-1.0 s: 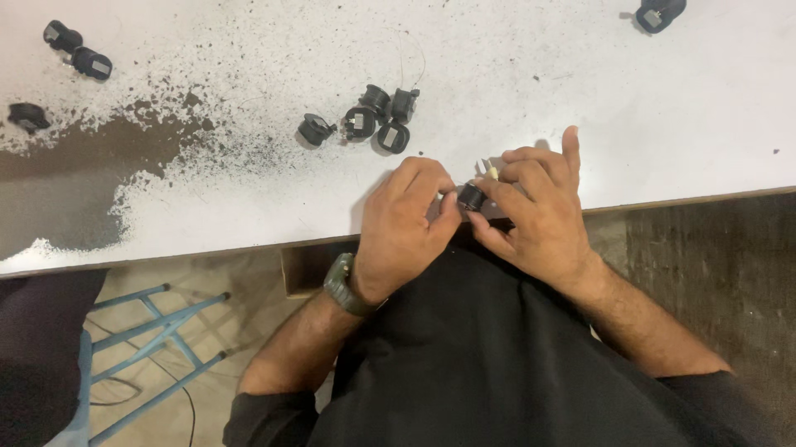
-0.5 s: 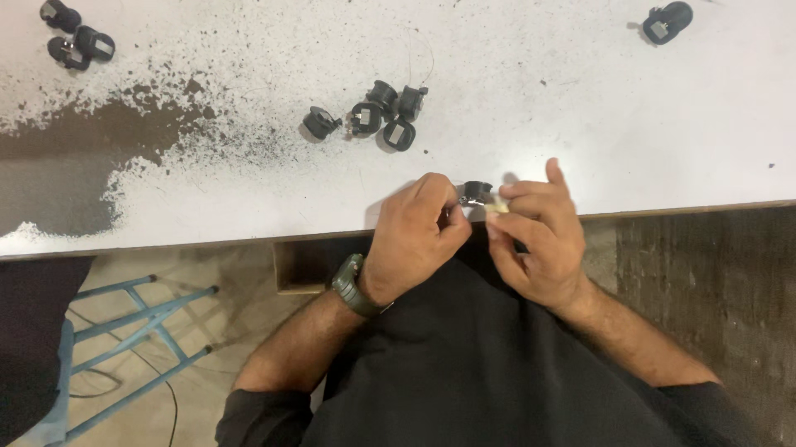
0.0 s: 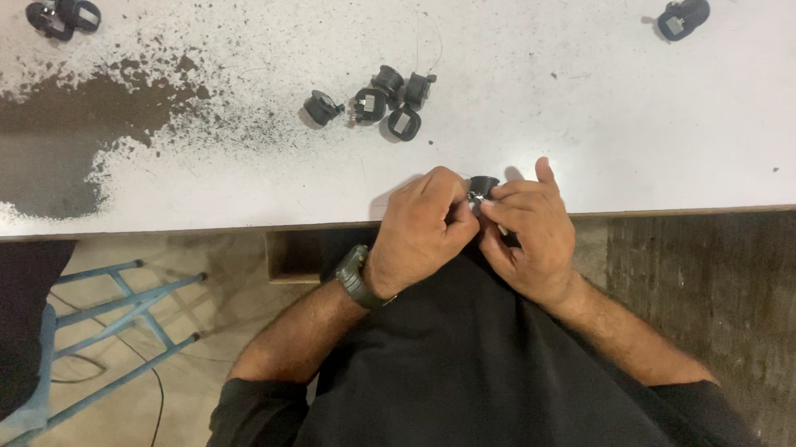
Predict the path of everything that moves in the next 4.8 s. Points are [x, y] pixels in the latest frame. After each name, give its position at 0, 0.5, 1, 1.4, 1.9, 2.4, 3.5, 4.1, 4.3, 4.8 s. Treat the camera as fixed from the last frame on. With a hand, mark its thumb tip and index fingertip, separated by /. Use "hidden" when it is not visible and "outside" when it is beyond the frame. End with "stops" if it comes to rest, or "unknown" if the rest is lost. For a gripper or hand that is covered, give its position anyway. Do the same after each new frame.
black plastic coil bobbin: [481, 190] [666, 30] stops
black plastic coil bobbin: [403, 123] [412, 127] [448, 195] [456, 193] [464, 186] stops
small cream-handled blade: [486, 205] [529, 156] [462, 154] [478, 161] [491, 166] [477, 214] [478, 216] [480, 218] [479, 217] [481, 196]
left hand: [464, 206]/[455, 200] [431, 144]/[405, 128] [419, 201]/[434, 194] [460, 214]/[465, 174] [443, 220]/[444, 207] [447, 206]/[445, 193] [446, 204]/[448, 199] [447, 199]/[445, 195] [444, 201]/[443, 192] [442, 203]/[445, 195]
right hand: [486, 213]/[491, 207] [532, 179]/[517, 174] [461, 210]/[454, 170] [467, 214]/[472, 177] [465, 207]/[482, 180] [480, 220]/[486, 209] [473, 215]/[478, 205] [474, 217]/[479, 207] [475, 215]/[479, 209] [470, 210]/[468, 210]

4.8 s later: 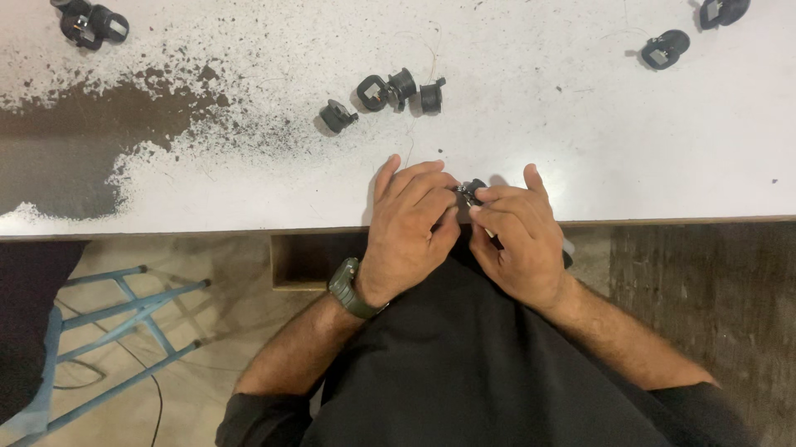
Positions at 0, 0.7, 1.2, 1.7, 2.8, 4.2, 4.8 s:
black plastic coil bobbin: [473, 192] [474, 196] [476, 199] [477, 207] [628, 64] stops
black plastic coil bobbin: [430, 97] [430, 97] [430, 97] [430, 97] [432, 95] [474, 191] [475, 191]
small cream-handled blade: [489, 204] [492, 175] [492, 176] [494, 232] [546, 157] [499, 172] [503, 174]
left hand: [451, 210]/[454, 202] [448, 204]/[448, 191] [455, 201]/[451, 191] [459, 212]/[449, 209] [451, 114]/[415, 97] [428, 243]/[420, 217] [461, 215]/[455, 209]
right hand: [477, 218]/[477, 218] [471, 215]/[481, 186] [470, 219]/[480, 191] [483, 228]/[490, 218] [550, 180]/[540, 171] [477, 215]/[490, 185] [477, 212]/[492, 187]

